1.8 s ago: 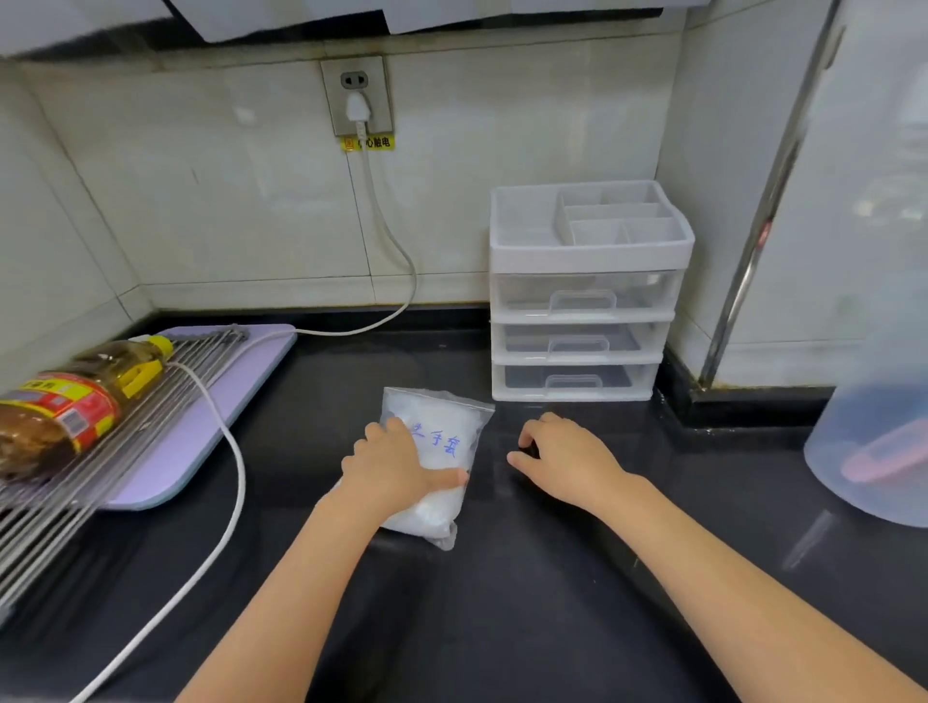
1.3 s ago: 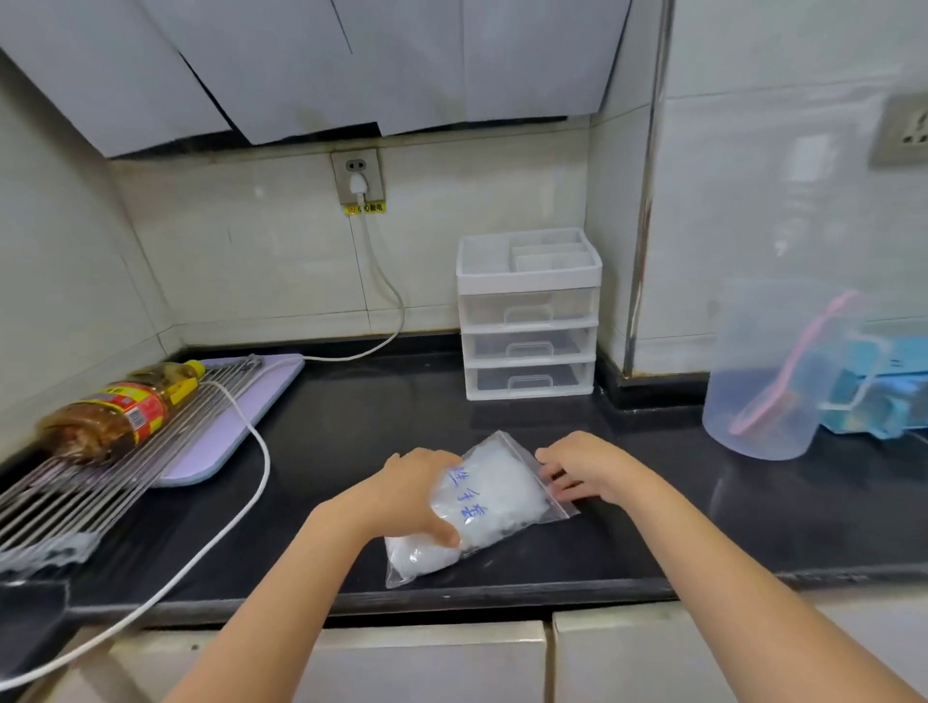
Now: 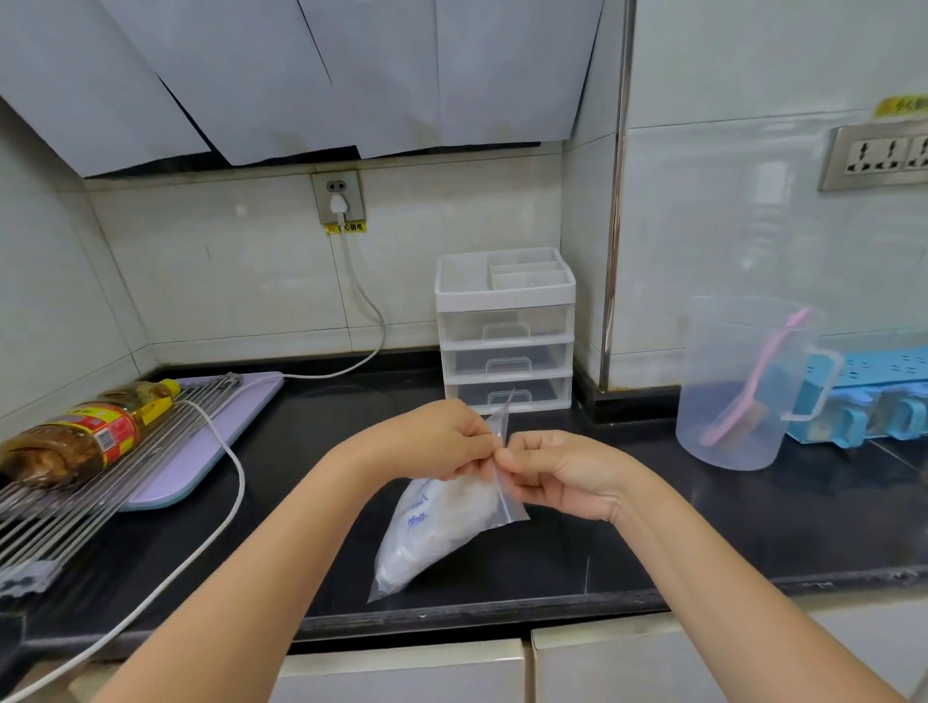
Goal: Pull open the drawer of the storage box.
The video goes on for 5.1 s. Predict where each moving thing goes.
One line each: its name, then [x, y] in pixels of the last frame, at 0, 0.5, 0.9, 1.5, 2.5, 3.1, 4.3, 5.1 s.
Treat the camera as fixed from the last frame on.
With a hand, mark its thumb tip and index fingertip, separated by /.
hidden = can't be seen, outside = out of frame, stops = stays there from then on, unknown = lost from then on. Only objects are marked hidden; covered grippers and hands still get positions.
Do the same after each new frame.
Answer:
clear zip bag of gloves with blue writing: [442, 515] [474, 536] [479, 542] [487, 536] [497, 547] [494, 543] [407, 487] [407, 487]
left hand: [498, 441]/[477, 470] [559, 495]/[525, 529] [541, 494]/[518, 522] [505, 464]/[495, 491] [516, 468]/[496, 497] [494, 588]/[472, 478] [471, 331]/[478, 283] [450, 326]/[479, 283]
right hand: [493, 460]/[502, 462] [531, 535]/[532, 517] [525, 527]/[527, 519] [557, 496]/[548, 488] [569, 500]/[583, 534] [560, 526]/[547, 516] [517, 343]/[511, 347] [510, 365]/[507, 370]

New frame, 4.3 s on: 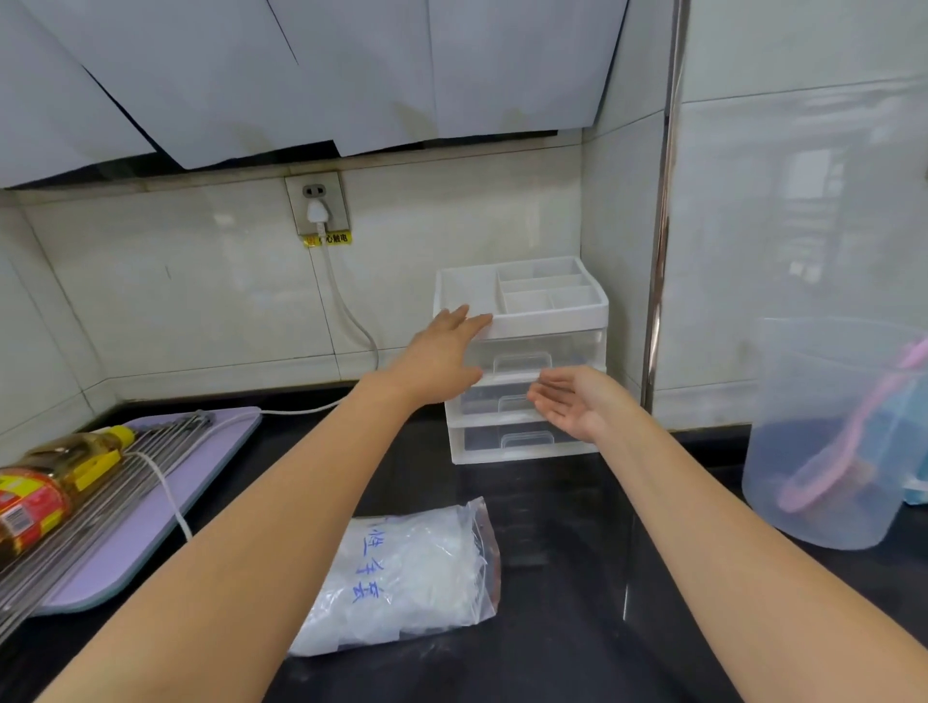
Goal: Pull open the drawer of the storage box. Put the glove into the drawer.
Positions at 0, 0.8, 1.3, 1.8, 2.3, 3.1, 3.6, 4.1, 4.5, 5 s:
clear zip bag of gloves with blue writing: [399, 577] [399, 577] [399, 577] [399, 577] [346, 540] [321, 522] stops
clear plastic drawer: [515, 401] [529, 405] [536, 445] [524, 441] stops
clear disposable glove: hidden hidden hidden hidden hidden [392, 514] [445, 518] [462, 524] [463, 464] [499, 432]
left hand: [480, 367]/[487, 306] [453, 361]/[488, 305] [451, 359]/[486, 306] [465, 476]/[436, 406] [364, 573]/[382, 479] [369, 520]/[392, 468] [329, 520]/[367, 470] [337, 548]/[371, 483] [526, 557]/[477, 426] [489, 411]/[485, 432]
right hand: [538, 379]/[530, 383] [530, 408]/[526, 413] [539, 479]/[533, 463] [496, 545]/[481, 538] [397, 539]/[407, 519] [413, 521]/[395, 512] [503, 545]/[502, 527] [510, 498]/[517, 508] [507, 450]/[480, 412] [542, 368]/[547, 368]

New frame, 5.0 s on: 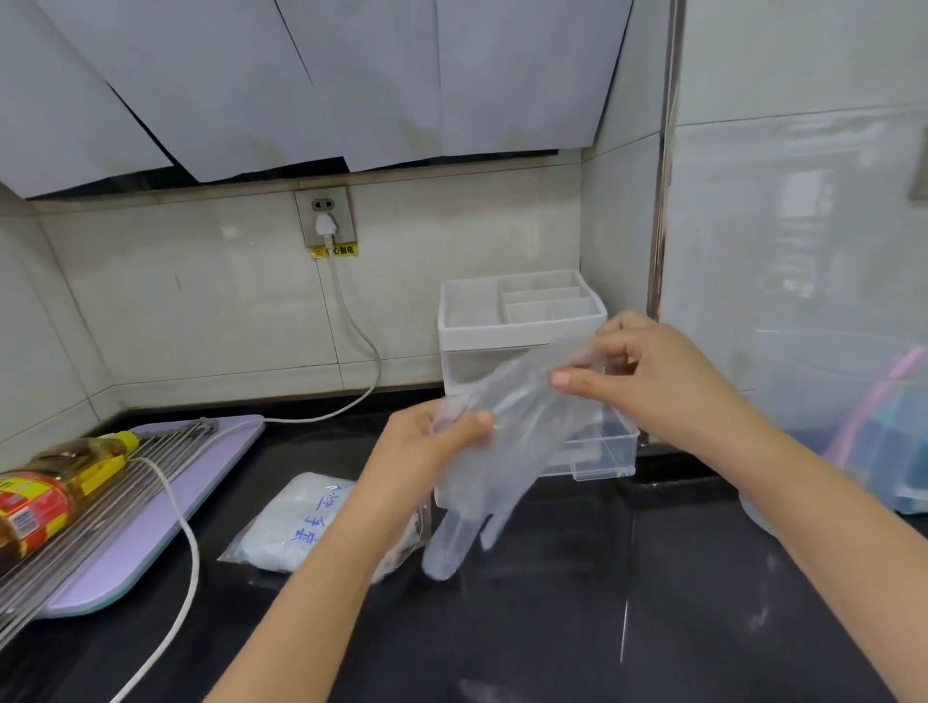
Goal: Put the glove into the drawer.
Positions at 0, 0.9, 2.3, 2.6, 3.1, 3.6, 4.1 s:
clear disposable glove: [505, 432] [531, 388] [528, 425] [529, 439] stops
left hand: [494, 413]/[490, 434] [486, 374]/[512, 358] [502, 449]/[496, 435] [490, 407]/[481, 402] [369, 530]/[356, 521] [368, 534]/[365, 520] [356, 516]/[359, 518]
right hand: [545, 372]/[550, 373] [575, 384]/[584, 398] [547, 446]/[551, 428] [530, 396]/[539, 394] [421, 533]/[418, 528] [381, 557]/[393, 508] [399, 513]/[395, 515]

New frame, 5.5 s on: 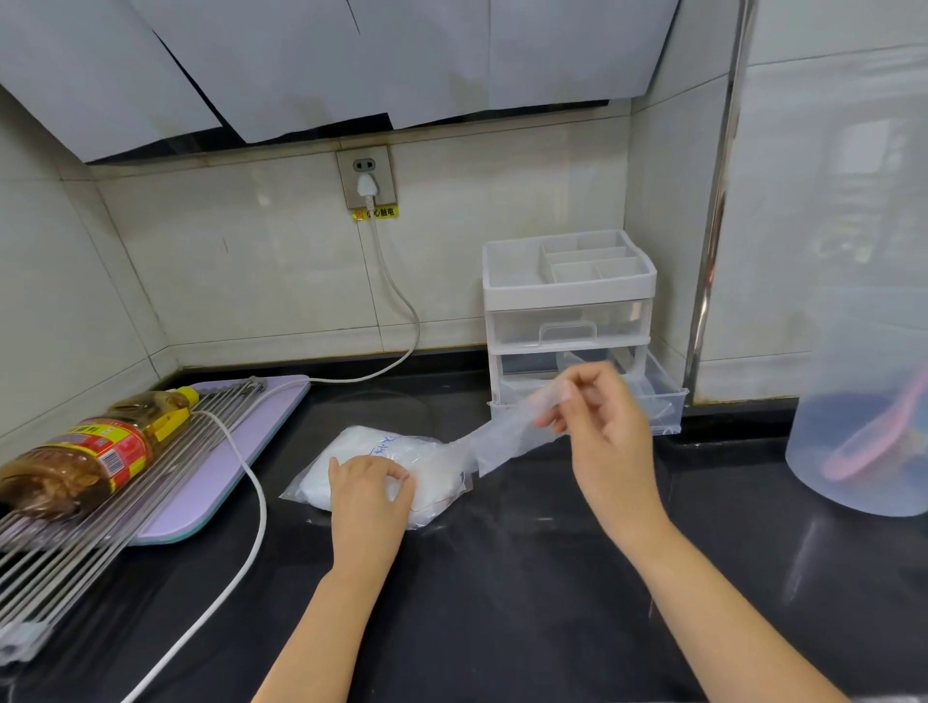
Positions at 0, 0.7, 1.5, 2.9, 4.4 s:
clear zip bag of gloves with blue writing: [380, 473] [398, 466] stops
clear disposable glove: [500, 438] [636, 517] [562, 366] [565, 385] [580, 391]
left hand: [408, 480]/[408, 483] [603, 437]/[601, 422] [506, 321]/[495, 342] [563, 340]/[567, 342] [531, 352]/[514, 365]
right hand: [560, 383]/[553, 391] [547, 357]/[568, 358] [639, 296]/[652, 331] [606, 386]/[586, 395] [564, 323]/[576, 356]

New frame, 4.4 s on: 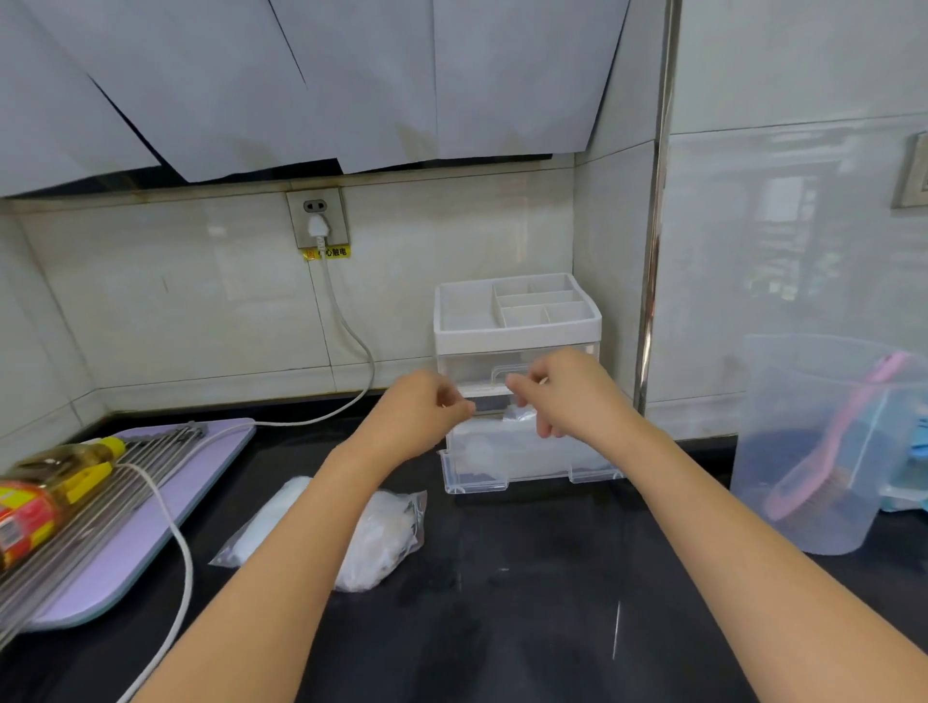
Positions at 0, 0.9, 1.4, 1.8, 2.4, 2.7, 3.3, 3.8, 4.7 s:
clear zip bag of gloves with blue writing: [341, 533] [309, 533] [307, 536] [315, 540] [306, 548] [323, 534] stops
clear disposable glove: hidden hidden hidden [387, 521] [470, 496] [522, 515] [521, 494] [522, 330] [547, 433]
left hand: [477, 402]/[461, 415] [346, 532]/[349, 531] [345, 529]/[350, 533] [347, 538]/[349, 541] [361, 499]/[376, 505] [500, 515]/[494, 483] [511, 465]/[498, 464] [457, 341]/[458, 335] [493, 430]/[495, 436]
right hand: [509, 373]/[522, 405] [359, 551]/[364, 533] [367, 539]/[362, 542] [399, 502]/[397, 512] [494, 397]/[491, 411] [492, 416]/[493, 431] [539, 414]/[540, 417] [586, 317]/[577, 312] [567, 375]/[536, 379]

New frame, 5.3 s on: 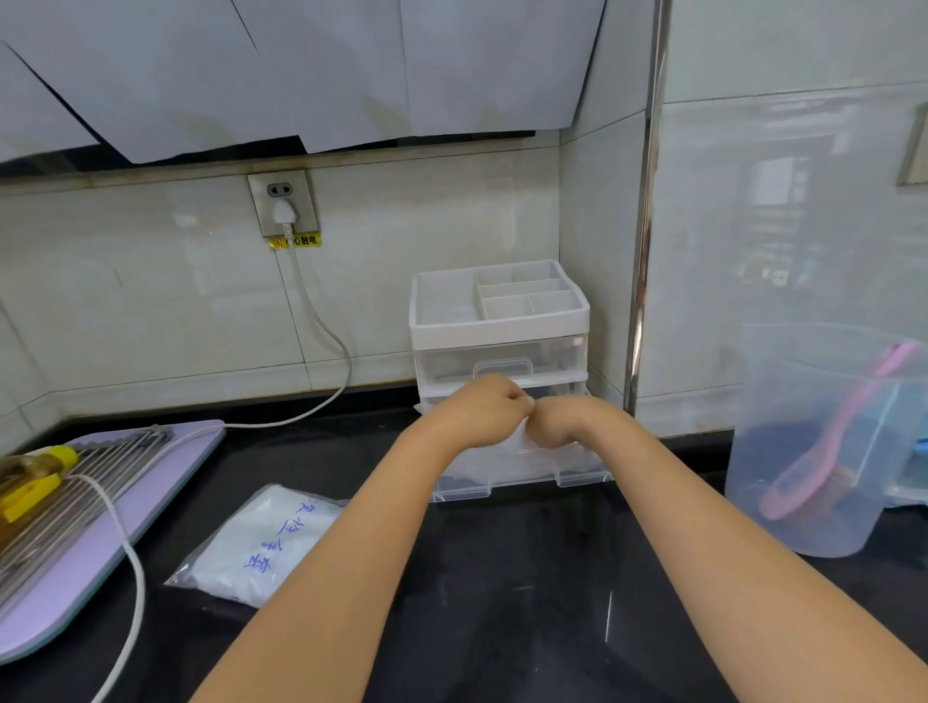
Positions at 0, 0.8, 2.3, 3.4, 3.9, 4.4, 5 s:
clear zip bag of gloves with blue writing: [268, 548] [268, 548] [270, 563] [276, 562] [285, 564] [292, 561] [274, 561]
clear disposable glove: [510, 449] [523, 439] [469, 480] [469, 480] [469, 480] [469, 480] hidden
clear disposable glove: hidden hidden hidden hidden [362, 547] [395, 496] [484, 463]
left hand: [531, 399]/[530, 422] [526, 437]/[529, 428] [371, 529]/[360, 520] [333, 524]/[332, 531] [352, 542]/[342, 542] [341, 550]/[340, 537] [488, 425]/[462, 396]
right hand: [540, 423]/[532, 418] [556, 422]/[537, 419] [392, 531]/[393, 539] [351, 562]/[342, 564] [374, 530]/[362, 539] [435, 419]/[425, 418] [464, 344]/[487, 377]

